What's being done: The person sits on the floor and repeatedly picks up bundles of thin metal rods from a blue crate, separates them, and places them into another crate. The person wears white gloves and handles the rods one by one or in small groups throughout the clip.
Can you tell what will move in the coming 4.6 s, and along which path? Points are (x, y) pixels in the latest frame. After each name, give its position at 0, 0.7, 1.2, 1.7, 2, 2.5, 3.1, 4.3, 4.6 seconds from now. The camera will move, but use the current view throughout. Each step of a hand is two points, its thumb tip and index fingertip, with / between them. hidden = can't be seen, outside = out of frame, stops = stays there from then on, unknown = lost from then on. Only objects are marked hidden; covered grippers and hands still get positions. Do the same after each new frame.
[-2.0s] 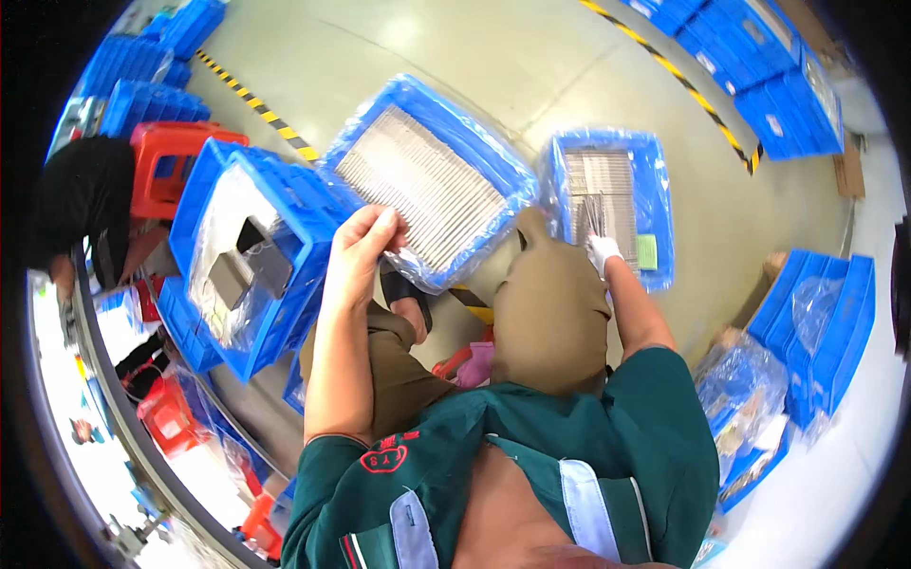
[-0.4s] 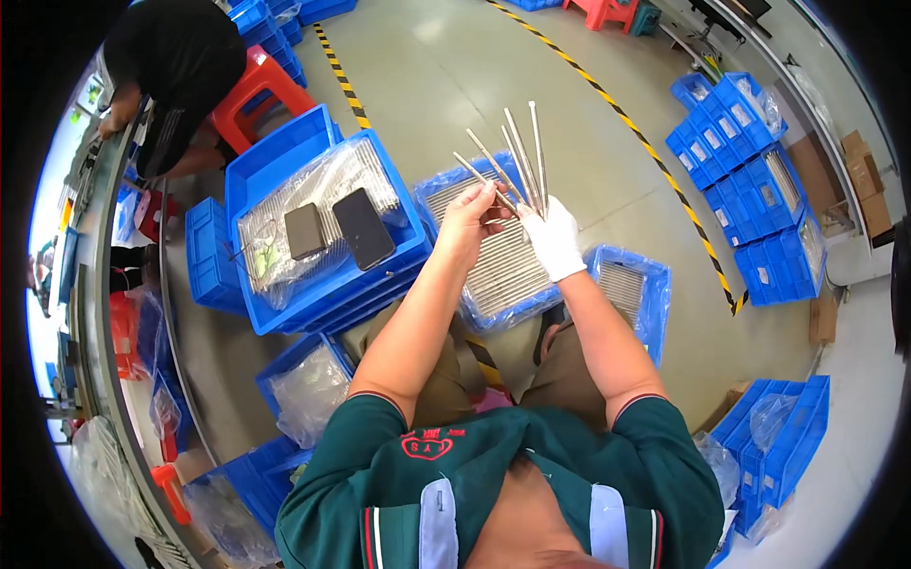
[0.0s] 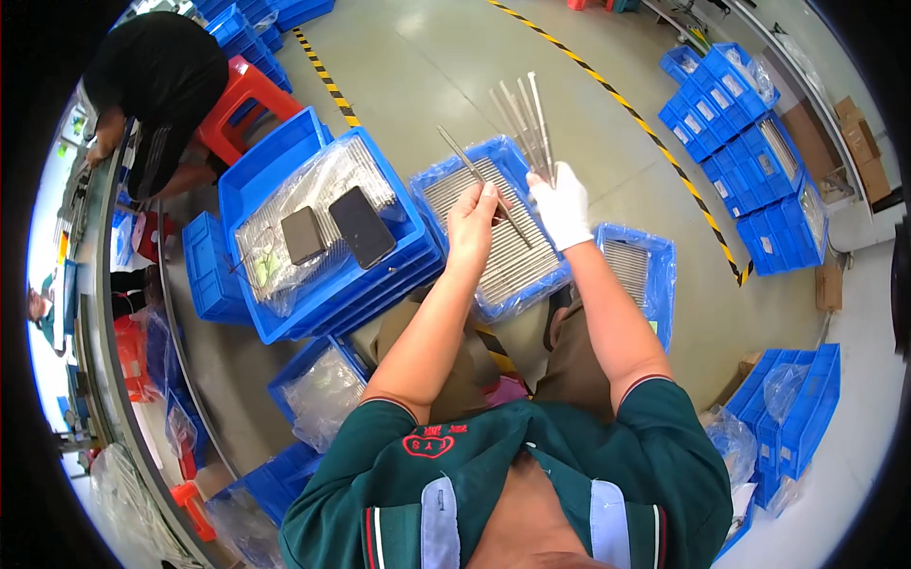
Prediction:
bundle of thin metal rods: (532, 135) (625, 144) (553, 160) (532, 173) (511, 180) (507, 180) (514, 169) (537, 155) (572, 130)
thin metal rod: (484, 188) (569, 242) (509, 276) (457, 198) (455, 200) (439, 198) (471, 221) (490, 212) (518, 233)
left hand: (491, 187)/(503, 201) (557, 274)/(555, 297) (538, 231)/(543, 248) (435, 148)/(456, 160) (422, 145)/(448, 153) (431, 152)/(447, 168) (481, 178)/(494, 184) (506, 179)/(513, 193) (538, 206)/(540, 222)
right hand: (532, 178)/(540, 181) (592, 156)/(594, 172) (529, 193)/(535, 201) (535, 216)/(536, 222) (520, 223)/(522, 226) (518, 226)/(523, 221) (511, 208)/(511, 205) (522, 187)/(522, 197) (553, 163)/(547, 177)

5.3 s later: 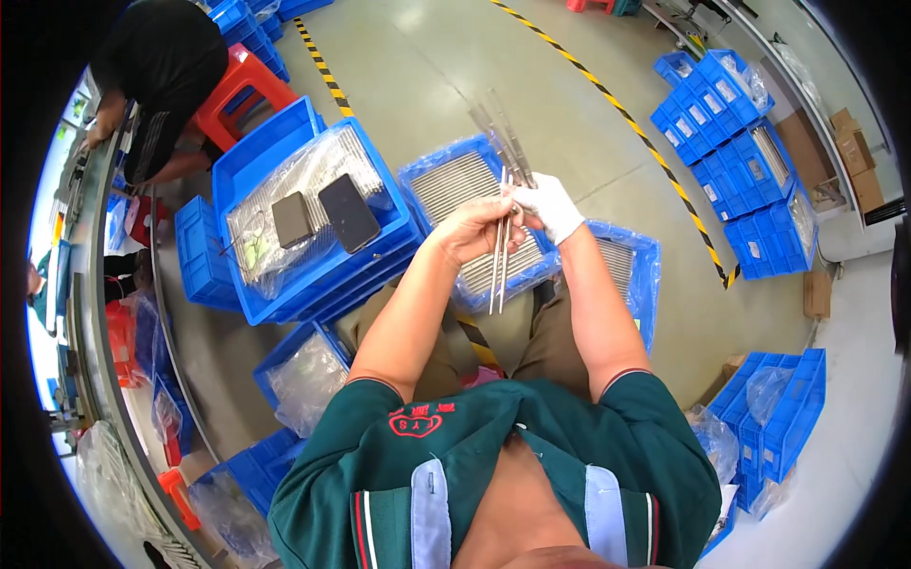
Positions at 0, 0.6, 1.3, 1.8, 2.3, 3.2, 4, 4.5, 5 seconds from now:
bundle of thin metal rods: (510, 147) (519, 134) (496, 162) (518, 154) (532, 140) (517, 145) (505, 163) (506, 162) (506, 170)
thin metal rod: (498, 239) (492, 239) (443, 183) (468, 202) (479, 212) (500, 236) (459, 201) (460, 206) (462, 210)
left hand: (504, 199)/(515, 220) (514, 208)/(522, 220) (425, 142)/(446, 149) (487, 166)/(497, 175) (504, 185)/(509, 196) (506, 194)/(518, 212) (455, 156)/(471, 162) (479, 167)/(487, 178) (476, 172)/(488, 179)
right hand: (506, 185)/(508, 193) (503, 176)/(505, 179) (507, 200)/(510, 213) (512, 194)/(517, 195) (520, 171)/(520, 178) (510, 180)/(513, 188) (506, 196)/(507, 201) (506, 194)/(514, 203) (508, 199)/(506, 205)

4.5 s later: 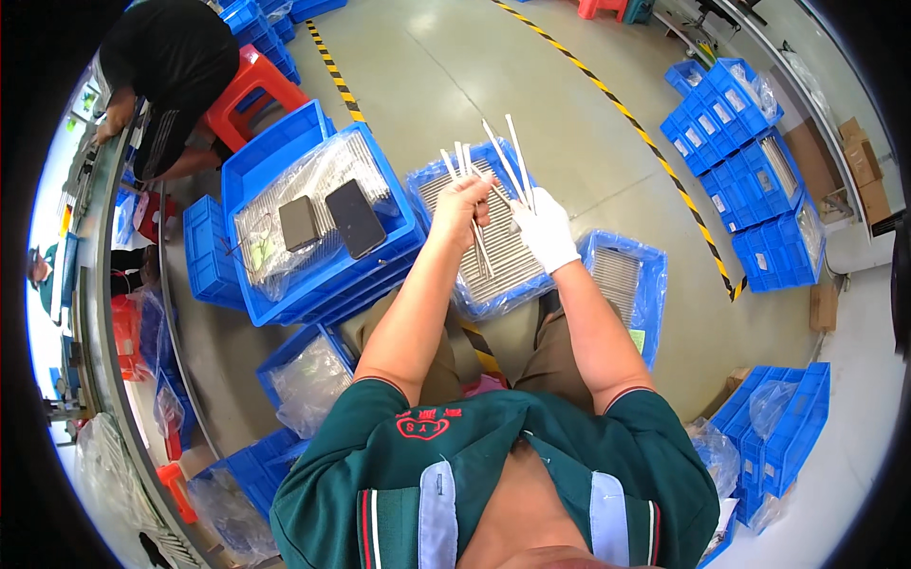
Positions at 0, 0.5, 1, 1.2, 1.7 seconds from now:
bundle of thin metal rods: (514, 171) (513, 179) (529, 163) (523, 159) (534, 143)
thin metal rod: (467, 213) (468, 218) (487, 230) (483, 227) (497, 249)
left hand: (486, 175)/(495, 186) (483, 180)/(495, 187) (510, 193)/(518, 203) (505, 196)/(512, 208) (535, 226)/(531, 240)
right hand: (513, 203)/(520, 212) (514, 208)/(512, 214) (517, 199)/(522, 204) (521, 196)/(527, 201) (528, 177)/(531, 182)

